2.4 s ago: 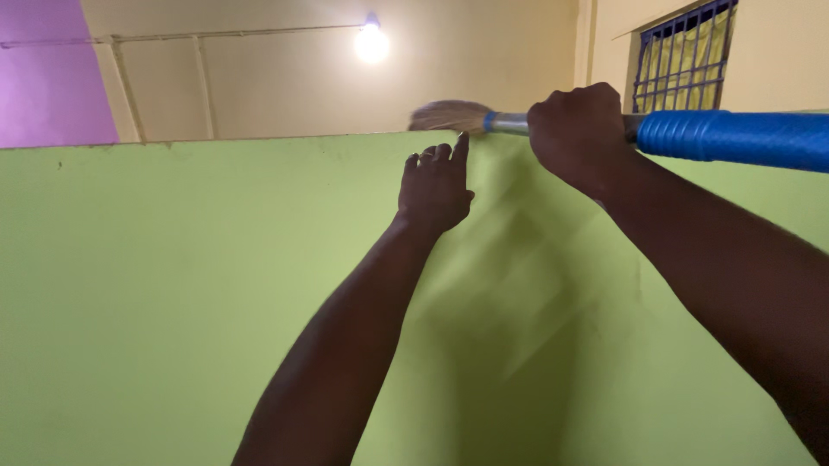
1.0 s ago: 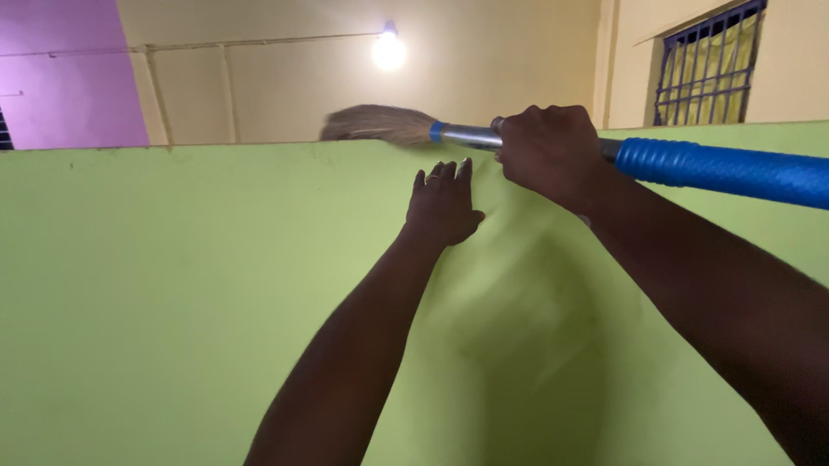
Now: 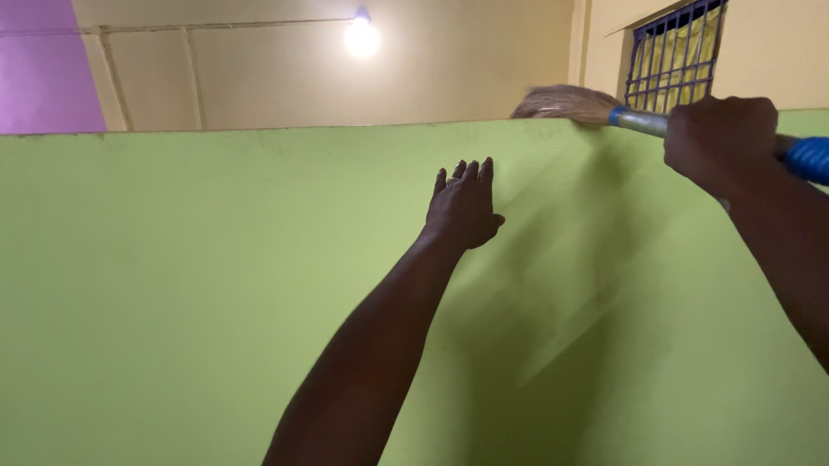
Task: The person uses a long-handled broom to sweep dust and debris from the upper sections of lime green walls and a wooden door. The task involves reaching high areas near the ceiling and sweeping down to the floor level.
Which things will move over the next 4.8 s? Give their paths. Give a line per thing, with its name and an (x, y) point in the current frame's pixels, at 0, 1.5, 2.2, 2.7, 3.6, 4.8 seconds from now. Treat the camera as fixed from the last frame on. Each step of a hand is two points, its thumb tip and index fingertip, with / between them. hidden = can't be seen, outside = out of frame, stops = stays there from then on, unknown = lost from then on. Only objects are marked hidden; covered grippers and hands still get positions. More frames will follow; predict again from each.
grass broom with blue and steel handle: (644, 123) (526, 123) (546, 131) (522, 111) (510, 139) (415, 142)
left hand: (500, 219)/(484, 158) (434, 241)/(421, 182) (412, 259)/(400, 202) (408, 263)/(395, 205) (411, 238)/(396, 180) (315, 259)/(302, 196)
right hand: (682, 148)/(699, 146) (560, 139)/(578, 147) (576, 144)/(592, 149) (558, 139)/(567, 125) (544, 155)/(556, 159) (451, 164)/(466, 166)

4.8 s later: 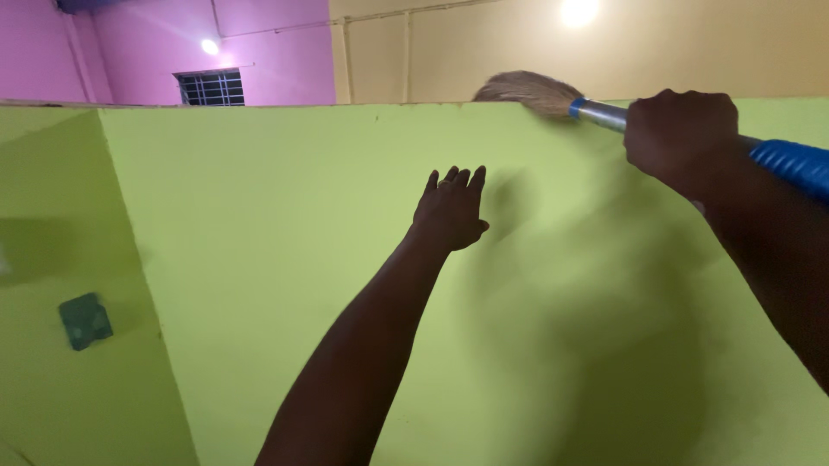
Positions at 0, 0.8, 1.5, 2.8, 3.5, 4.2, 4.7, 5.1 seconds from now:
grass broom with blue and steel handle: (604, 114) (661, 130) (516, 123) (516, 143) (487, 148) (435, 161) (600, 123) (779, 149)
left hand: (484, 226)/(478, 167) (434, 236)/(432, 183) (417, 232)/(414, 178) (399, 230)/(394, 174) (351, 238)/(344, 183) (347, 247)/(341, 194) (377, 247)/(372, 195) (463, 243)/(460, 188)
right hand: (646, 137)/(664, 141) (679, 173)/(704, 172) (538, 152)/(549, 128) (536, 170)/(540, 153) (502, 177)/(516, 167) (455, 186)/(467, 173) (607, 154)/(623, 145) (737, 177)/(754, 171)

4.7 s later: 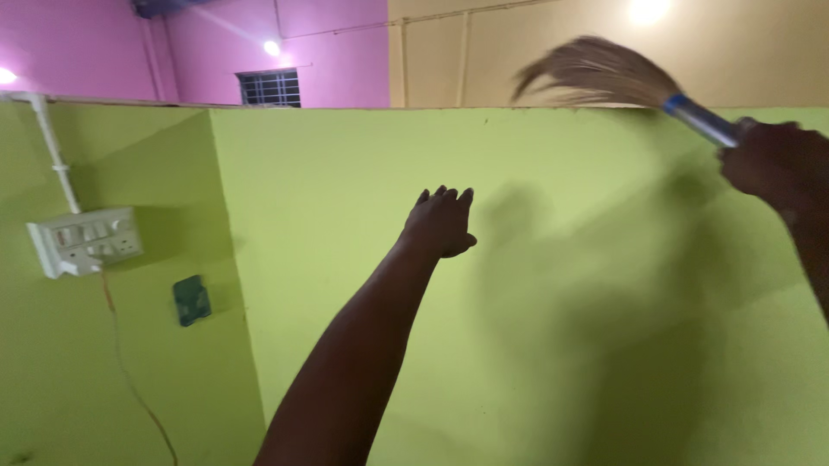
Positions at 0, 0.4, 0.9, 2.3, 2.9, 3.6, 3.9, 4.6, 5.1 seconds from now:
grass broom with blue and steel handle: (707, 124) outside (670, 146) (647, 139) (779, 152) (635, 135) (574, 158) (498, 163) (440, 204)
left hand: (471, 241)/(466, 191) (559, 240)/(556, 186) (604, 182)/(625, 124) (668, 148)/(678, 92) (592, 181)/(592, 116) (486, 222)/(480, 164) (457, 229)/(448, 173) (421, 236)/(417, 178) (427, 234)/(422, 173)
right hand: (715, 156)/(732, 147) outside (698, 177)/(709, 167) (678, 167)/(681, 146) (787, 185)/(808, 178) (651, 166)/(663, 153) (598, 182)/(606, 170) (518, 194)/(524, 171) (493, 229)/(514, 195)

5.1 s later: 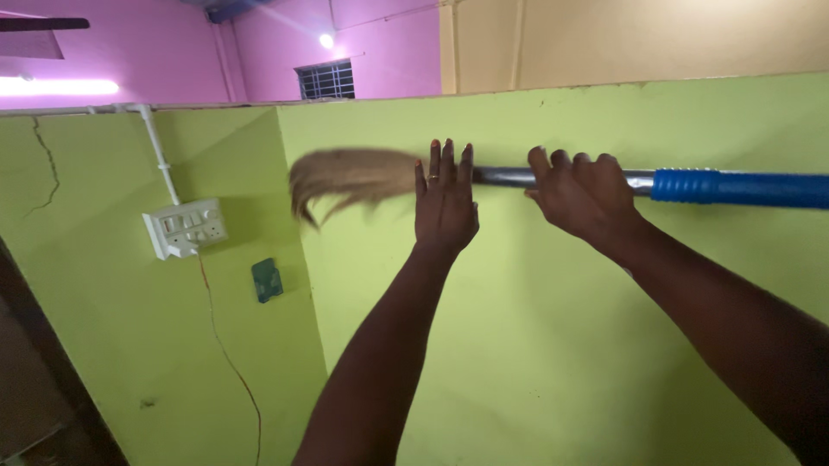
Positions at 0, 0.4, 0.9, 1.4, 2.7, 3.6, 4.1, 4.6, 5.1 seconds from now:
grass broom with blue and steel handle: (482, 175) (485, 188) (516, 154) (557, 111) (548, 111) (535, 115) stops
left hand: (471, 203)/(466, 147) (488, 191)/(494, 181) (517, 153)/(526, 145) (551, 109)/(558, 104) (550, 121)/(550, 102) (551, 121)/(551, 102) (554, 121)/(555, 101) (556, 121)/(557, 102) (551, 125)/(557, 102)
right hand: (531, 196)/(552, 164) (528, 198)/(545, 172) (582, 159)/(585, 125) (662, 101)/(668, 65) (636, 103)/(650, 78) (635, 100)/(644, 84) (627, 97)/(623, 95) (625, 95)/(622, 97) (630, 102)/(633, 100)

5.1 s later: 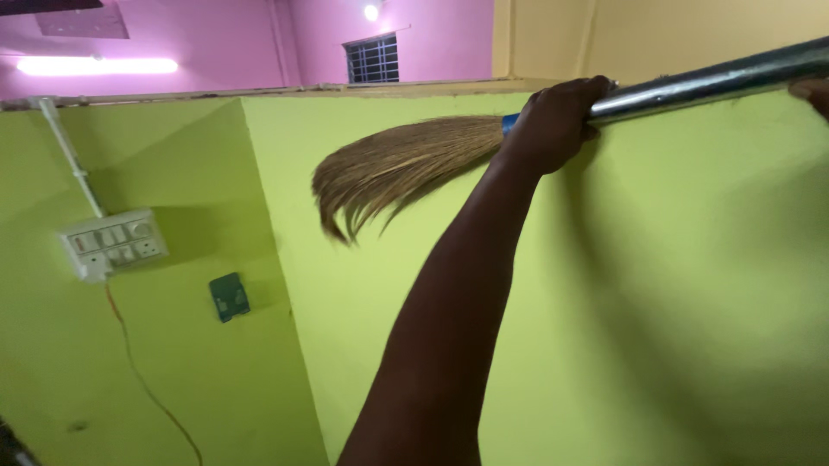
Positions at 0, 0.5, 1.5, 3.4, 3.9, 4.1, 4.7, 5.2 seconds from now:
grass broom with blue and steel handle: (586, 111) (490, 110) (494, 98) (492, 91) (511, 98) (533, 98) (583, 103) (529, 92)
left hand: (597, 133)/(612, 91) (492, 139)/(503, 105) (477, 101)/(484, 91) (479, 97)/(484, 86) (498, 112)/(497, 101) (517, 111)/(520, 96) (566, 121)/(566, 104) (516, 110)/(520, 99)
right hand: (765, 87)/(771, 83) (620, 100)/(654, 60) (629, 72)/(646, 64) unknown

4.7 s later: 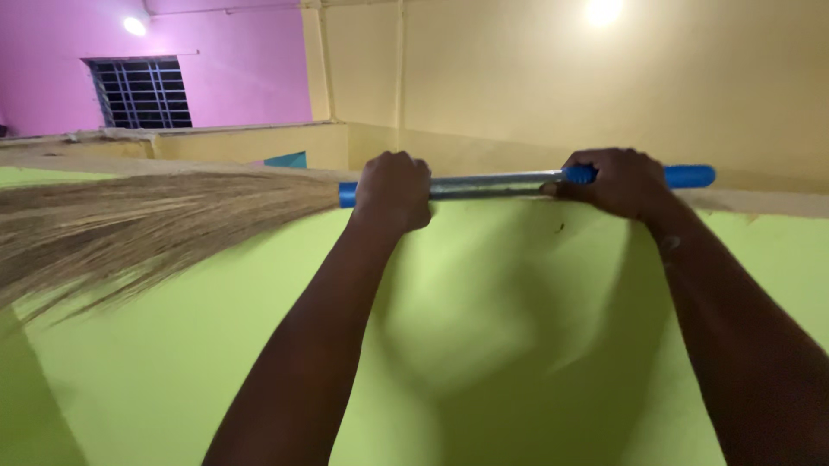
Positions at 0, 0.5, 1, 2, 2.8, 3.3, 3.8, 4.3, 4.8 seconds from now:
grass broom with blue and steel handle: (422, 190) (374, 181) (357, 184) (172, 114) (120, 162) (136, 172) (152, 151) (103, 144) (120, 146)
left hand: (414, 207)/(410, 192) (365, 198)/(365, 186) (344, 195)/(353, 184) (107, 142)/(120, 92) outside outside outside outside outside
right hand: (546, 197)/(570, 190) (501, 183)/(531, 172) (408, 203)/(422, 176) (221, 140)/(254, 126) (166, 172)/(171, 168) (170, 187)/(183, 185) (177, 169)/(192, 159) (155, 163)/(167, 161) (172, 160)/(184, 158)

